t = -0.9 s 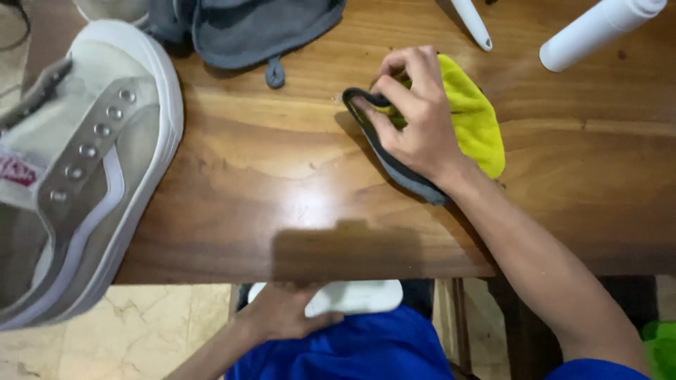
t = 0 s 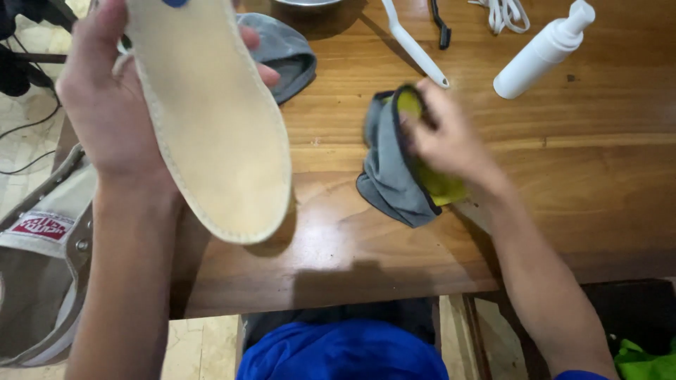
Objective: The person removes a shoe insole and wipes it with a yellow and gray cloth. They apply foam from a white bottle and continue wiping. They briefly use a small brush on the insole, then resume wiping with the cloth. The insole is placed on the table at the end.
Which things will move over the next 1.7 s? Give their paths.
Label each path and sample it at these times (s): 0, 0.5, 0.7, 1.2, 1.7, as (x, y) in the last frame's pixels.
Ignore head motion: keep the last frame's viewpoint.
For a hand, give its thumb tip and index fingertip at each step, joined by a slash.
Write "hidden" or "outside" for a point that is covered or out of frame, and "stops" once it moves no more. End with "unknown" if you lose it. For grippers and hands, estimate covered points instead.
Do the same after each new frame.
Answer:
beige shoe insole: (211, 100) (198, 102) (209, 108) (254, 129) (305, 141)
yellow and gray cloth: (410, 158) (294, 251) (384, 144) (496, 165) (503, 182)
left hand: outside (115, 33)/(203, 20) (140, 47)/(230, 49) (212, 77)/(278, 88) (277, 100)/(296, 103)
right hand: (399, 116)/(393, 104) (303, 308)/(256, 283) (369, 169)/(343, 139) (486, 185)/(466, 149) (365, 201)/(356, 186)

